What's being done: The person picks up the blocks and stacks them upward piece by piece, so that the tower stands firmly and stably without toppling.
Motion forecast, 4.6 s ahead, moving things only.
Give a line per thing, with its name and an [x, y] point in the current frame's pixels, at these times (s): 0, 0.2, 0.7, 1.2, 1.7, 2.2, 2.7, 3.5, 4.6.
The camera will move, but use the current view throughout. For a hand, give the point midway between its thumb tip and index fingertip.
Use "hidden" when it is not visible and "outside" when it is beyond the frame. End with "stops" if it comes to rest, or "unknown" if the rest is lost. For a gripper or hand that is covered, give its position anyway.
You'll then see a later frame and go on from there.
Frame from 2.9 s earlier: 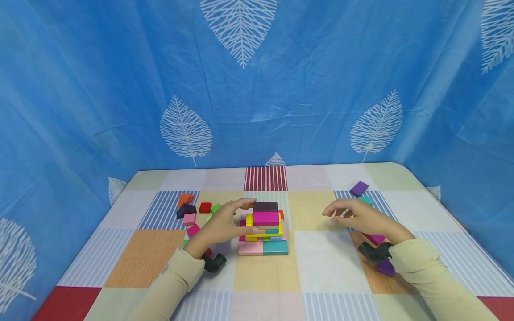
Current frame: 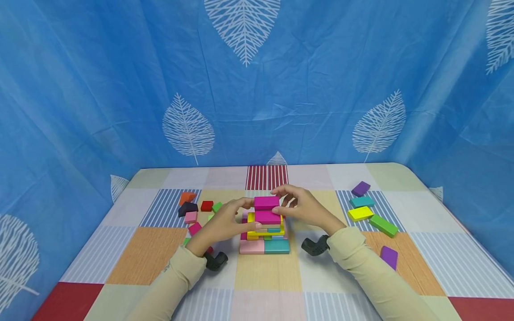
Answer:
purple rectangular block: [389, 258] [389, 258] [389, 258] [389, 258] [362, 252] [315, 224] [278, 214] [267, 212] [267, 212]
right hand: [275, 203] [289, 204] [353, 229] [391, 251] [372, 251] [323, 225] [289, 215] [281, 208] [332, 199]

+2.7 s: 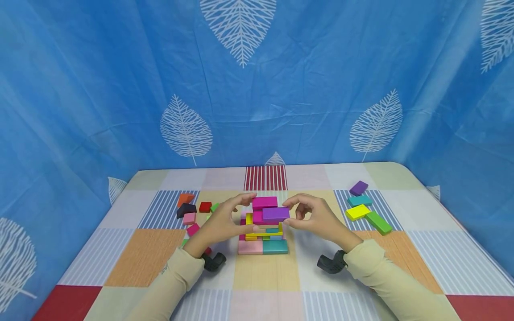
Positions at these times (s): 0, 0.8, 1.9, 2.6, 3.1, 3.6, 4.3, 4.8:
yellow rectangular block: [358, 212] [358, 212] [358, 212] [359, 213] [330, 215] [291, 194] [265, 198] [265, 199]
right hand: [287, 215] [278, 208] [330, 198] [364, 214] [338, 218] [300, 197] [274, 200] [274, 200]

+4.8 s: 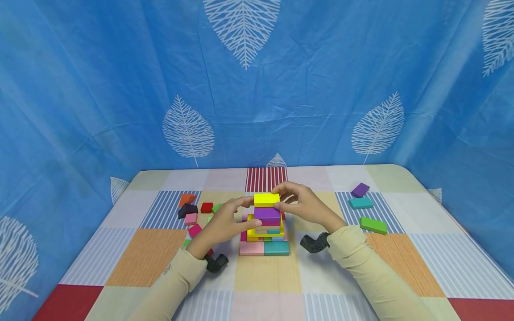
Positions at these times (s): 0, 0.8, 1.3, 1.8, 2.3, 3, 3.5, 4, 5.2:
green rectangular block: [373, 226] [373, 226] [373, 225] [337, 221] [297, 210] [269, 211] stops
left hand: [260, 211] [260, 211] [260, 211] [261, 211] [260, 205] [260, 207] [259, 207] [258, 206] [208, 210]
right hand: [276, 201] [359, 212] [382, 229] [348, 223] [308, 210] [281, 214] [280, 206] stops

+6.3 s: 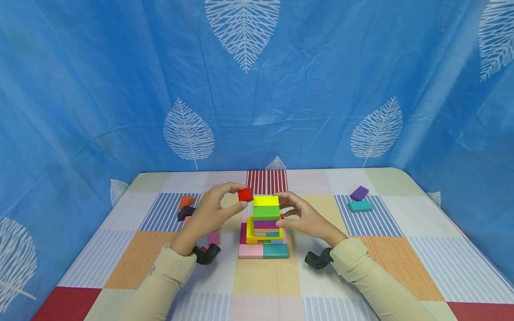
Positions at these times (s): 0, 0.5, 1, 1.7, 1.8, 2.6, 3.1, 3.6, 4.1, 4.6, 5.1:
small red square block: [246, 194] [259, 197] stops
small green square block: [216, 211] [216, 211] [216, 211] [216, 211] [216, 211] [220, 214] [218, 209] [236, 186] [267, 190] [274, 198] [273, 198]
left hand: [248, 196] [262, 199] [262, 199] [248, 188] [240, 189] [218, 213] [216, 211] [232, 190] [264, 192] [272, 199] [266, 193]

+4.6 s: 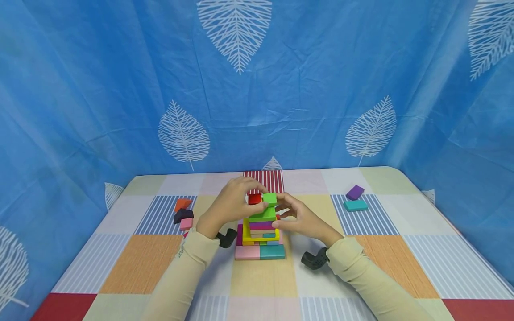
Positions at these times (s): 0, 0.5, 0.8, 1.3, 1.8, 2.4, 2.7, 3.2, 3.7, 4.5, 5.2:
small lime square block: [209, 227] [209, 227] [209, 227] [209, 227] [209, 228] [220, 210] [233, 200] [252, 212] stops
left hand: [267, 200] [261, 194] [242, 194] [216, 222] [211, 229] [219, 213] [232, 205] [250, 214] [254, 215] [228, 216] [214, 243]

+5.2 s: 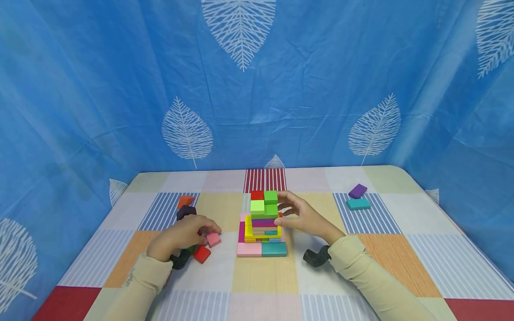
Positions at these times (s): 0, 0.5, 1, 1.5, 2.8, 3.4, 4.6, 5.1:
small pink square block: [214, 239] [220, 235] [235, 193] [272, 205] stops
small magenta square block: [195, 234] [195, 234] [195, 234] [195, 234] [195, 234] [195, 234] [195, 234] [201, 225]
left hand: [216, 240] [220, 238] [233, 198] [268, 206] [256, 202] [256, 202] [196, 230] [202, 229]

